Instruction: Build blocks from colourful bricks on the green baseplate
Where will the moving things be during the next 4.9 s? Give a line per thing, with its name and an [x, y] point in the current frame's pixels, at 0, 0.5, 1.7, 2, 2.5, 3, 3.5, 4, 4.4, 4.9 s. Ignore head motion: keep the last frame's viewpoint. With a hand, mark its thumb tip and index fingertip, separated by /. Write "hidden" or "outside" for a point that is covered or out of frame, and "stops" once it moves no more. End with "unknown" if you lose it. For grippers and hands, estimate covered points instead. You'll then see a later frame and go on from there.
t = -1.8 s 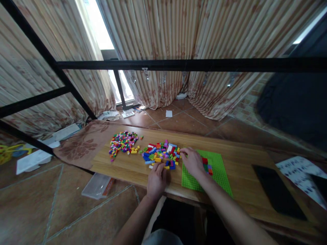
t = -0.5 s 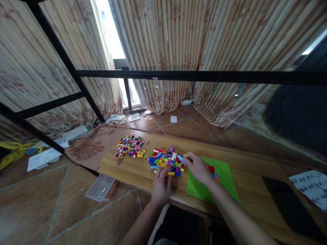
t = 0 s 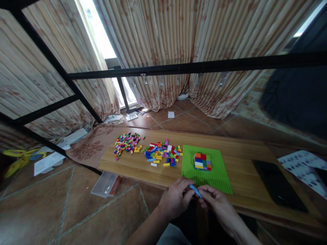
long light blue brick: [195, 191] [202, 178] [199, 157] stops
long white brick: [169, 148] [169, 148] [169, 148] [169, 148] [169, 148] [169, 148] [169, 148] [169, 148] [174, 152] [181, 158]
left hand: [193, 191]/[196, 185] [201, 177]/[202, 178] [196, 155]/[196, 153] [197, 155]/[196, 153] [196, 155]/[196, 153] [170, 162]/[171, 160] [158, 161]/[159, 158] [168, 151]/[168, 147] [168, 149]/[169, 146] [176, 162]/[181, 160]
right hand: [198, 191]/[196, 193] [208, 181]/[205, 179] [206, 154]/[206, 151] [205, 154]/[203, 153] [206, 154]/[204, 153] [228, 165]/[225, 164] [232, 175]/[231, 174] [231, 175]/[228, 174] stops

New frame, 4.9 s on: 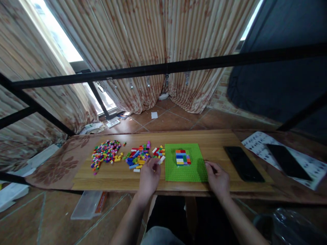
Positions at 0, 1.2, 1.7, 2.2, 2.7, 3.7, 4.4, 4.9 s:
long white brick: [161, 160] [185, 155] stops
left hand: [157, 165]/[161, 162] [176, 156]/[175, 150] [180, 153]/[176, 150] [180, 154]/[177, 150] [180, 154]/[178, 149] [180, 154]/[179, 151] [176, 157]/[177, 151] [170, 168]/[170, 161]
right hand: [208, 164]/[205, 164] [190, 155]/[188, 155] [189, 156]/[188, 154] [190, 153]/[188, 153] [189, 153]/[188, 153] [188, 153]/[188, 154] [193, 151]/[189, 156] [197, 154]/[193, 157]

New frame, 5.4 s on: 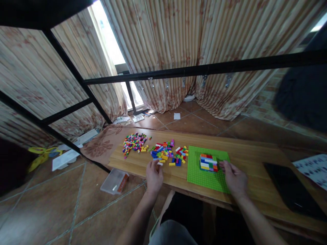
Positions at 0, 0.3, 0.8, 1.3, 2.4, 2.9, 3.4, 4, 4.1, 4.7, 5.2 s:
long red brick: [160, 149] [160, 149] [160, 149] [160, 149] hidden hidden hidden [167, 142] [170, 145] [207, 162] [197, 182]
white brick: hidden hidden hidden hidden hidden hidden hidden [164, 145] [167, 147] [202, 163] [192, 180]
left hand: [159, 167]/[160, 161] [156, 164]/[156, 158] [155, 161]/[156, 160] [157, 161]/[157, 161] [159, 146]/[160, 142] [162, 144]/[163, 145] [165, 147]/[165, 147] [168, 147]/[168, 140] [172, 150]/[171, 141] [203, 173]/[202, 158] [195, 181]/[196, 186]
right hand: [225, 162]/[219, 163] [225, 162]/[219, 164] [224, 162]/[219, 164] [225, 161]/[219, 164] [224, 162]/[218, 164] [223, 162]/[218, 163] [223, 162]/[218, 163] [222, 162]/[217, 163] [225, 160]/[219, 161] [203, 165]/[200, 162] [195, 186]/[192, 188]

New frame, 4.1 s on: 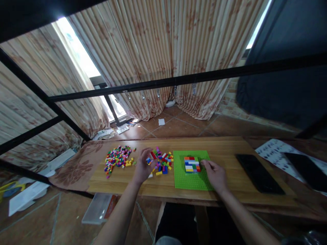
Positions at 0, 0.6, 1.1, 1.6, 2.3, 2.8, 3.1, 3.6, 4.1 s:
long red brick: [153, 155] [187, 167] [182, 189] [200, 167] [194, 164] stops
white brick: [151, 158] [183, 169] [178, 188] [167, 179] [157, 171] stops
left hand: [156, 160]/[153, 151] [186, 179]/[184, 163] [180, 188]/[182, 194] [159, 172]/[160, 170] [187, 166]/[188, 165] [188, 163]/[190, 165] [188, 164]/[191, 165] [188, 163]/[190, 163] [188, 163]/[188, 162]
right hand: [205, 161]/[201, 162] [185, 171]/[182, 168] [181, 194]/[179, 196] [205, 168]/[200, 166] [201, 165]/[199, 164] [201, 163]/[199, 165] [201, 163]/[199, 165] [197, 161]/[198, 164] [197, 161]/[197, 163]

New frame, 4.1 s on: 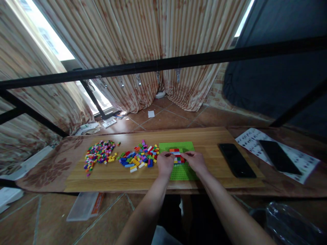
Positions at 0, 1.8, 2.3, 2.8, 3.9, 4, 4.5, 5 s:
yellow brick: hidden hidden hidden hidden [174, 178] [172, 170] [168, 158] [169, 157]
left hand: [173, 155]/[173, 155] [135, 177]/[135, 175] [135, 168]/[135, 162] [136, 163]/[136, 158] [174, 177]/[173, 175] [173, 171]/[172, 168] [169, 160]/[170, 156] [169, 157]/[170, 156]

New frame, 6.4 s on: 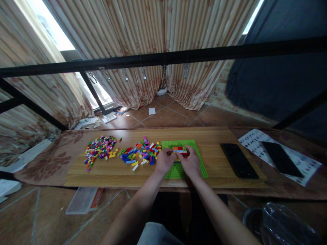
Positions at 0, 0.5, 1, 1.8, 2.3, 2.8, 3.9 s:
light blue brick: [130, 162] [130, 162] [130, 162] [130, 162] [130, 162] hidden [162, 177]
left hand: [175, 155]/[174, 153] [176, 154]/[175, 153] [176, 156]/[175, 157] [177, 152]/[175, 156] [177, 151]/[175, 155] [134, 168]/[135, 164] [159, 181]/[161, 177]
right hand: [178, 152]/[185, 145] [176, 152]/[183, 145] [191, 155]/[192, 151] [194, 159]/[193, 155] [190, 166]/[189, 160] [184, 172]/[182, 166] [180, 183]/[176, 177]

